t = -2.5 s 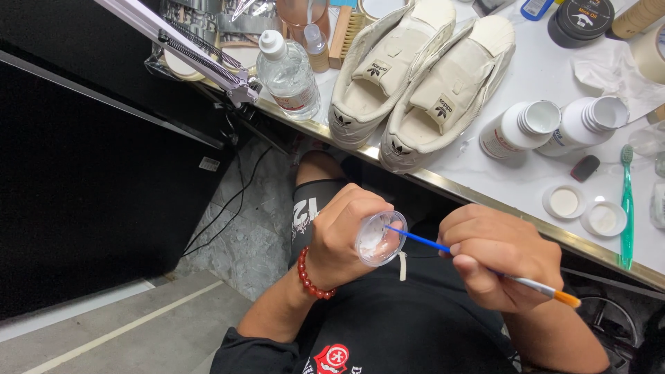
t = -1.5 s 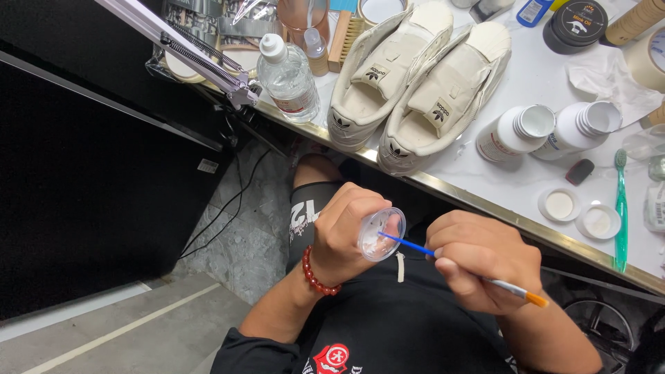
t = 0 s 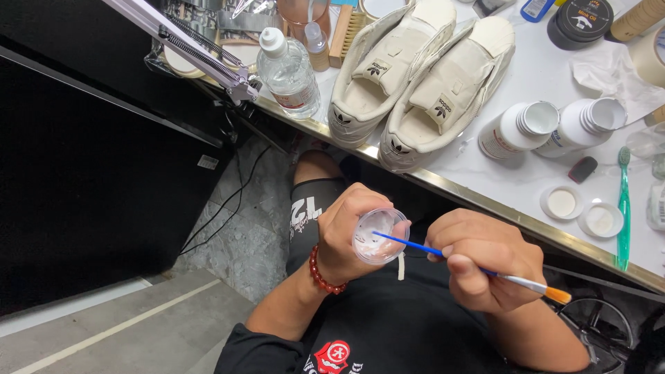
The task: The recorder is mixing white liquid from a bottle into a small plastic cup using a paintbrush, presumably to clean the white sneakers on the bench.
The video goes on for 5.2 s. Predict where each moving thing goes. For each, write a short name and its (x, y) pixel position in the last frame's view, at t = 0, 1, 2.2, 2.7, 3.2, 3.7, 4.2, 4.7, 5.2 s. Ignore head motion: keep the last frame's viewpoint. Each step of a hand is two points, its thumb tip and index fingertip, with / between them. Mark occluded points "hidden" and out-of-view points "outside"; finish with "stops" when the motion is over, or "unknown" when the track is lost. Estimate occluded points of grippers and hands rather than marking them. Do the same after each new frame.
small clear plastic cup: (380, 236) (380, 245) (387, 244) (384, 240) (384, 244) (382, 243) (383, 239) (386, 240) (392, 250)
blue-handled paintbrush: (472, 264) (480, 275) (454, 306) (444, 318) (459, 314) (473, 285) (473, 269) (471, 277) (478, 293)
left hand: (410, 223)/(387, 202) (413, 229)/(387, 209) (413, 228)/(402, 214) (409, 223)/(395, 210) (408, 228)/(396, 213) (408, 229)/(394, 212) (405, 229)/(388, 207) (406, 232)/(391, 210) (416, 242)/(399, 219)
right hand: (453, 247)/(451, 245) (466, 256)/(463, 252) (421, 291)/(431, 286) (417, 315)/(433, 303) (427, 303)/(442, 291) (446, 265)/(454, 261) (447, 258)/(456, 247) (441, 270)/(451, 255) (453, 285)/(457, 274)

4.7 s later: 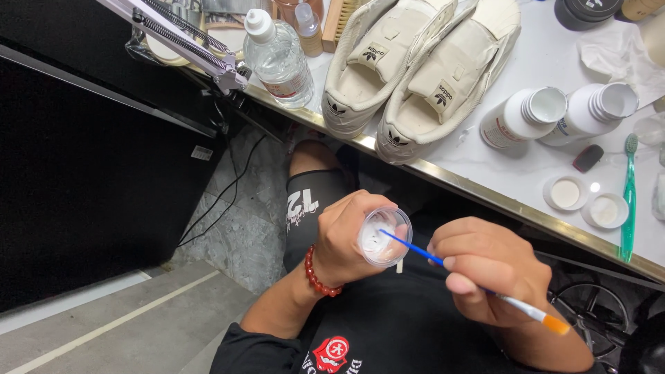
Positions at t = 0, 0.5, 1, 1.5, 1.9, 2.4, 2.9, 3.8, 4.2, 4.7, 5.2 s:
small clear plastic cup: (384, 236) (391, 247) (399, 246) (478, 192) (502, 171) (505, 165) (511, 160) (512, 154) stops
blue-handled paintbrush: (474, 278) (480, 294) (487, 298) (568, 212) (573, 173) (574, 177) (569, 179) (543, 197) (532, 199) (548, 202) (561, 208)
left hand: (407, 226)/(391, 204) (416, 237)/(399, 214) (427, 248)/(414, 217) (495, 229)/(483, 166) (515, 206)/(508, 151) (511, 188)/(512, 139) (503, 191)/(521, 120) (498, 189)/(512, 126) (499, 184)/(508, 123) (499, 180)/(509, 126) (486, 188)/(494, 174)
right hand: (442, 270)/(452, 255) (454, 286)/(458, 273) (459, 289)/(463, 276) (546, 201)/(551, 194) (553, 173)/(563, 165) (555, 173)/(564, 169) (553, 172)/(558, 168) (556, 220)/(586, 192) (554, 217)/(559, 208) (573, 223)/(577, 218) (585, 234)/(593, 227)

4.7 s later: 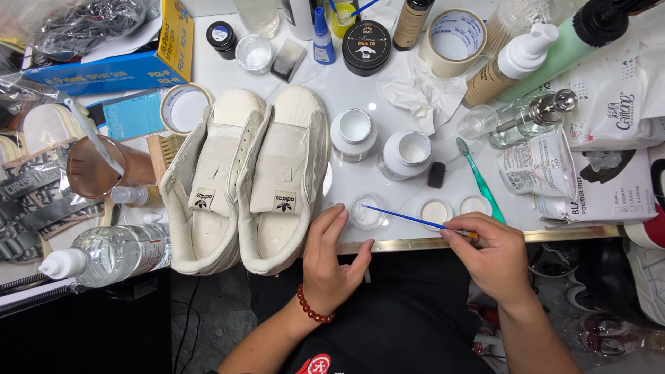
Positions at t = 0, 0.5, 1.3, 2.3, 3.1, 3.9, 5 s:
blue-handled paintbrush: (421, 220) (427, 229) (483, 219) (457, 246) (454, 278) (446, 280) (503, 144)
crumpled white tissue: (421, 92) (421, 92) (434, 99) (413, 196) (336, 204) (401, 212) (402, 101)
left hand: (368, 239)/(344, 209) (358, 258)/(351, 256) (423, 100)/(418, 82) (387, 234)/(395, 228) (324, 235)/(318, 217) (390, 246)/(396, 226) (393, 252)/(388, 238)
right hand: (445, 231)/(447, 225) (453, 244)/(455, 235) (508, 240)/(506, 231) (475, 261)/(473, 256) (473, 293)/(473, 288) (459, 292)/(454, 286) (466, 218)/(482, 171)

